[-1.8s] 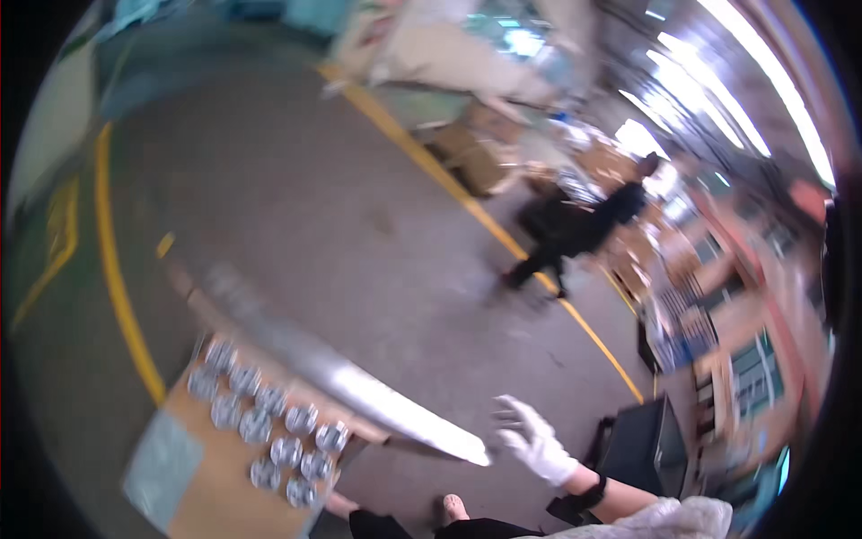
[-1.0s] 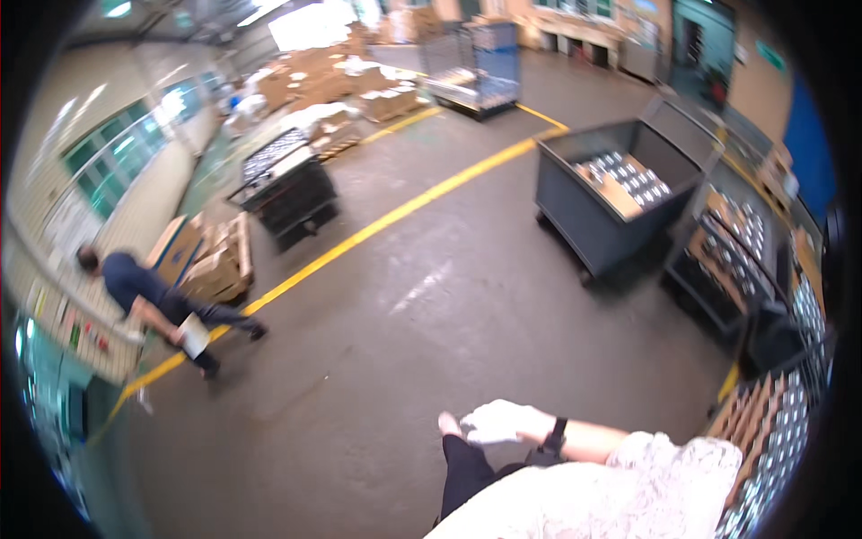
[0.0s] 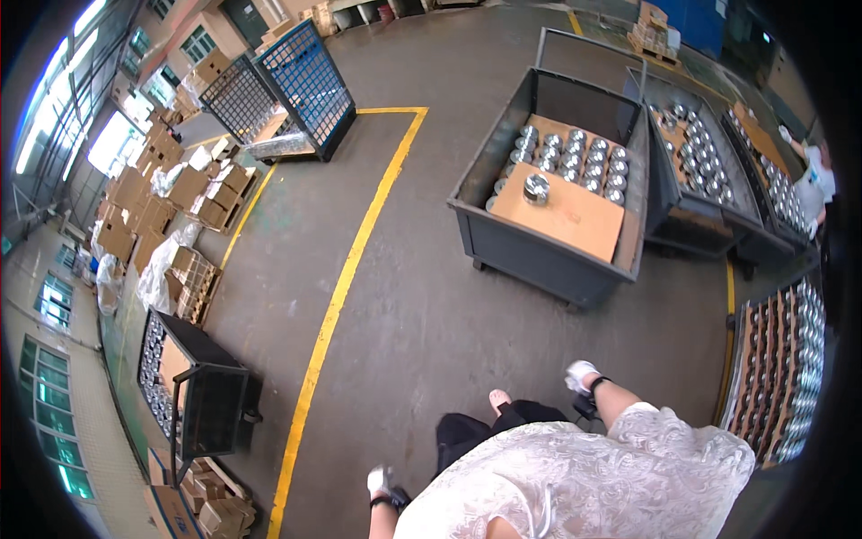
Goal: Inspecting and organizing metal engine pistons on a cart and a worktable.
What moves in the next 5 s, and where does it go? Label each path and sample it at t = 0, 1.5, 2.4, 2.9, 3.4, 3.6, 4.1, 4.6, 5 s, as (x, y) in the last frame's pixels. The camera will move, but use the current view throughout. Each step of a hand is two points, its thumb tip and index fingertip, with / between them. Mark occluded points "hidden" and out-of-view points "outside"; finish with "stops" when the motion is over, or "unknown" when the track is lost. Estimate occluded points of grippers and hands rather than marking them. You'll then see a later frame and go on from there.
left hand: (394, 473)/(388, 474) (344, 135)/(345, 135) (441, 38)/(439, 39) (522, 7)/(521, 8) (565, 20)/(564, 21) (586, 27)/(585, 27) (691, 54)/(690, 57) (675, 55)/(673, 54) (729, 77)/(726, 79)
right hand: (570, 383)/(572, 382) (494, 133)/(495, 135) (518, 40)/(515, 40) (578, 43)/(576, 41) (633, 49)/(632, 48) (657, 60)/(657, 59) (686, 81)/(687, 83) (718, 100)/(719, 101) (749, 126)/(749, 127)

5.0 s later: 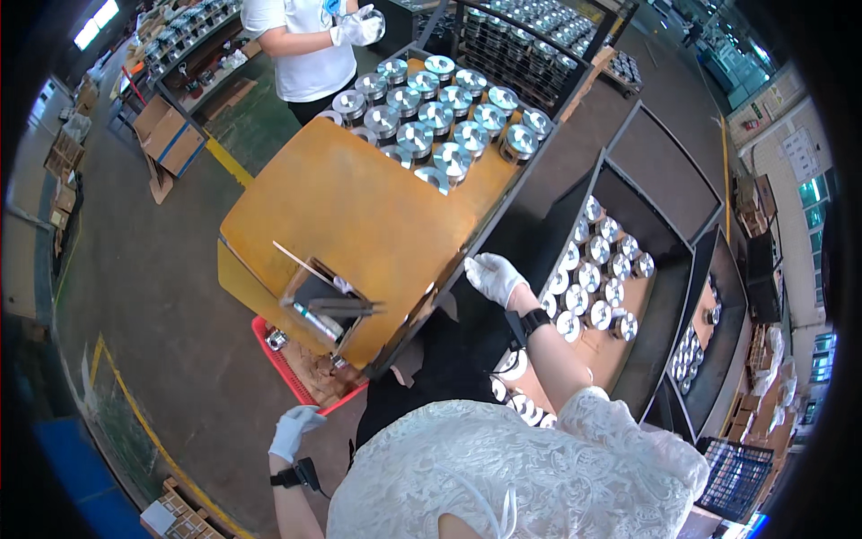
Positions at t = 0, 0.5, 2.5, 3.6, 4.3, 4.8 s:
silver metal piston: (451, 162) (424, 189) (425, 139) (454, 132) (407, 190) (398, 199)
left hand: (310, 411)/(317, 411) (408, 359)/(401, 352) (394, 171)/(386, 147) (475, 162)/(406, 140) (436, 208)/(427, 201) (428, 209)/(419, 203)
right hand: (483, 255)/(473, 257) (424, 195)/(423, 204) (438, 144)/(415, 109) (458, 114)/(420, 127) (438, 175)/(426, 197) (454, 180)/(447, 194)

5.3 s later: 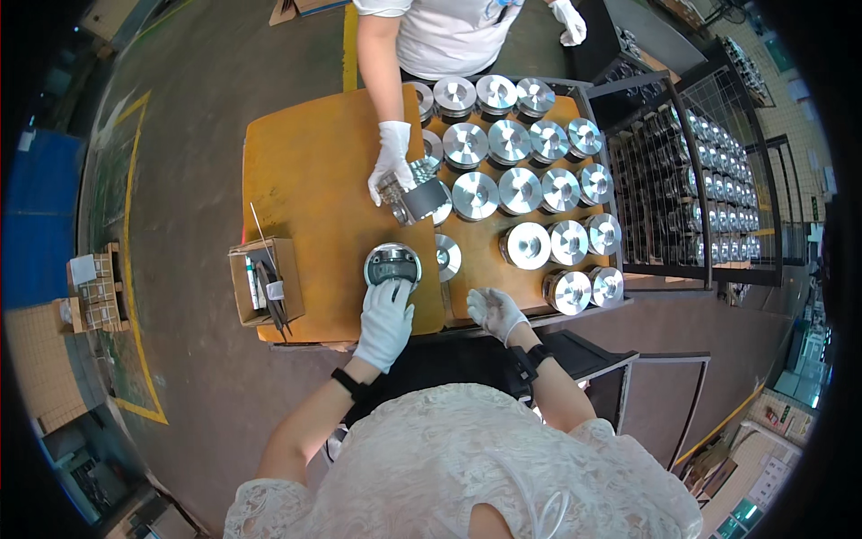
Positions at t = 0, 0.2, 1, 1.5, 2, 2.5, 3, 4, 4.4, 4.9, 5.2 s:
silver metal piston: (525, 245) (525, 245) (521, 244) (519, 247) (513, 259) (523, 248) (470, 282) (473, 243) (378, 191) (377, 206) (375, 205)
silver metal piston: (567, 291) (567, 291) (567, 291) (567, 291) (567, 291) (567, 291) (567, 291) (567, 291) (567, 291) (551, 287) (547, 284)
left hand: (410, 306)/(407, 287) (396, 326)/(397, 313) (379, 349)/(374, 346) (377, 353)/(373, 351) (442, 326)/(440, 308) (473, 297)/(453, 241) (439, 243)/(463, 237) (468, 258)/(455, 242) (387, 203)/(383, 187) (384, 233)/(379, 208) (376, 294)/(369, 273)
right hand: (492, 288)/(479, 289) (486, 286)/(474, 286) (518, 248)/(506, 249) (517, 253)/(513, 255) (511, 294)/(497, 266) (531, 278)/(526, 237) (491, 304)/(558, 250) (526, 242)/(487, 233) (549, 306)/(532, 303) (543, 303)/(539, 303) (543, 280)/(539, 281)

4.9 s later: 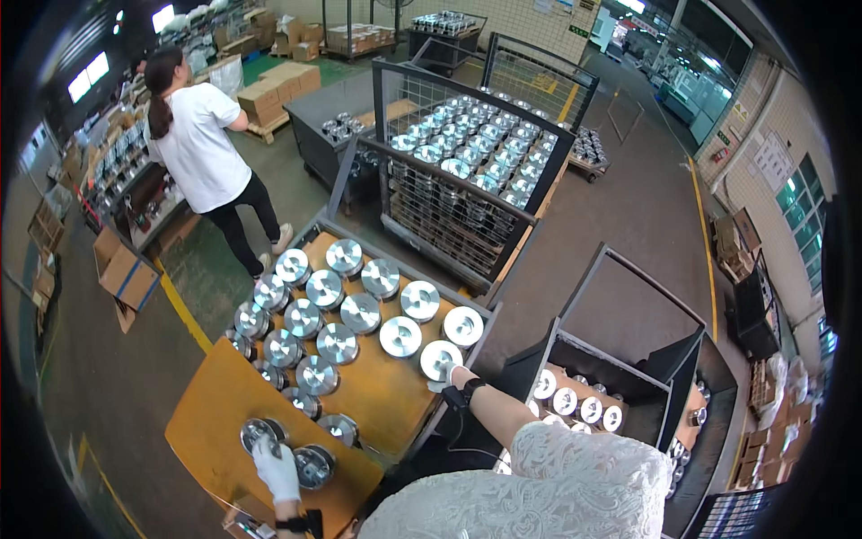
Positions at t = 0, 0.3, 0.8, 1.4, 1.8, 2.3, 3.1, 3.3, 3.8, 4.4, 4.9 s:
silver metal piston: (440, 361) (436, 362) (371, 385) (291, 452) (289, 470) (304, 456) (217, 400) (218, 405) (223, 411) stops
silver metal piston: (400, 337) (400, 337) (400, 337) (400, 337) (400, 337) (400, 337) (400, 337) (400, 337) (413, 335) (386, 384) (334, 409)
left hand: (282, 449)/(266, 437) (311, 488)/(295, 480) (339, 458)/(325, 445) (293, 477)/(276, 449) (268, 455)/(279, 429) (325, 465)/(251, 452) (229, 399)/(220, 393) (230, 408)/(220, 400) (253, 453)/(246, 438) (361, 459)/(331, 433) (314, 453)/(302, 417)
right hand: (452, 373)/(452, 374) (435, 361)/(434, 363) (394, 405)/(382, 398) (321, 437)/(301, 393) (332, 468)/(298, 440) (313, 408)/(282, 412) (385, 383)/(375, 388) (411, 368)/(406, 374) (405, 343)/(407, 347) (403, 398)/(393, 392) (360, 407)/(351, 363)

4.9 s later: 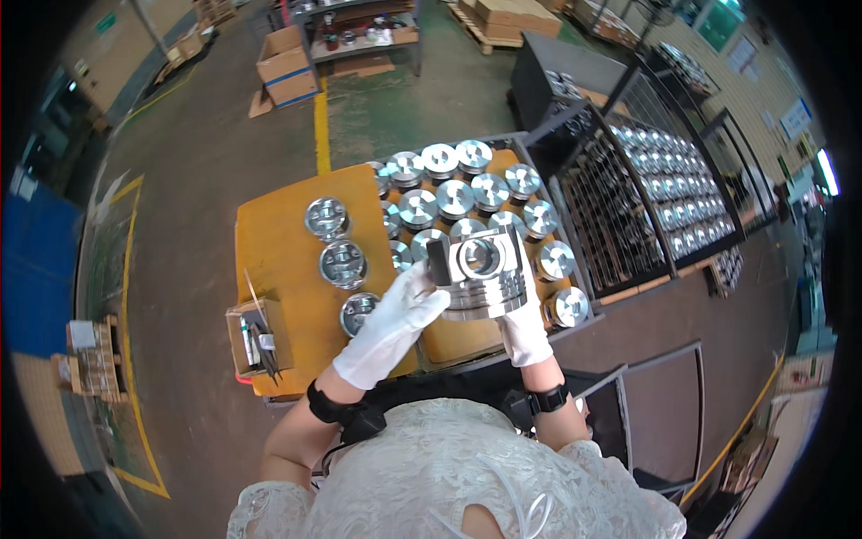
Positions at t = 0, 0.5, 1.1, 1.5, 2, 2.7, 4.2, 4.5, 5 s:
silver metal piston: (478, 274) (410, 295) (445, 312) (357, 334) (294, 351) (315, 329) stops
silver metal piston: (567, 307) (567, 307) (567, 307) (567, 307) (560, 308) (484, 297) (406, 307) (408, 291) (392, 300)
left hand: (439, 295)/(440, 261) (390, 281)/(415, 272) (435, 335)/(386, 276) (348, 353)/(344, 341) (317, 364)/(315, 347) (325, 350)/(319, 333) (376, 268)/(383, 283) (365, 272)/(369, 265) (365, 288)/(383, 277)
right hand: (492, 292)/(505, 253) (438, 326)/(476, 259) (489, 255)/(436, 243) (498, 296)/(466, 308) (569, 310)/(563, 308) (490, 319)/(485, 310) (423, 322)/(442, 273) (427, 321)/(414, 283) (432, 325)/(442, 249)

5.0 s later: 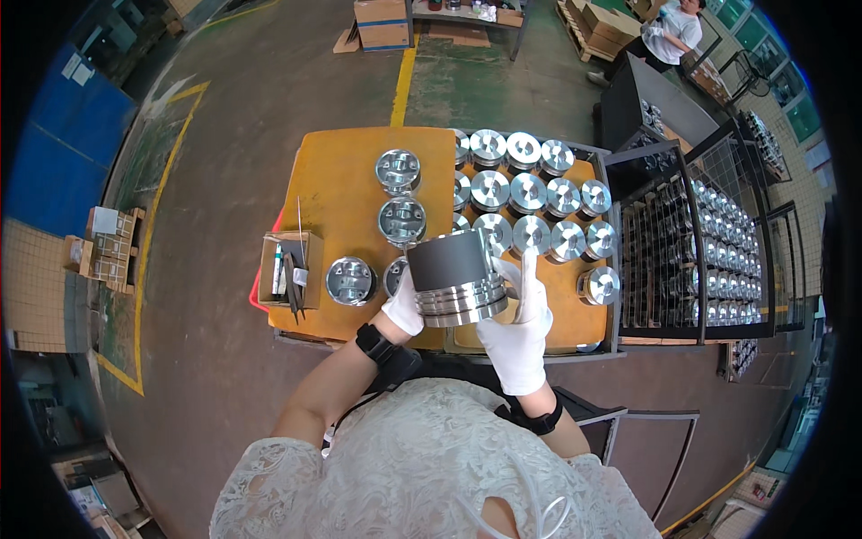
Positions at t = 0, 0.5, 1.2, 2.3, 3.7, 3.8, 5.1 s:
silver metal piston: (457, 278) (456, 266) (432, 288) (340, 230) stops
silver metal piston: (598, 286) (598, 286) (598, 286) (594, 289) (506, 304) (503, 305) (506, 268)
left hand: (430, 256)/(452, 251) (445, 274)/(443, 235) (432, 329)/(426, 307) (328, 295)/(327, 272) (476, 266)/(482, 246) (476, 264)/(478, 250) (468, 258)/(485, 253)
right hand: (490, 315)/(529, 246) (503, 281)/(482, 250) (492, 256)/(451, 245) (586, 286)/(583, 285) (529, 303)/(538, 244) (524, 306)/(533, 246) (516, 288)/(573, 237)

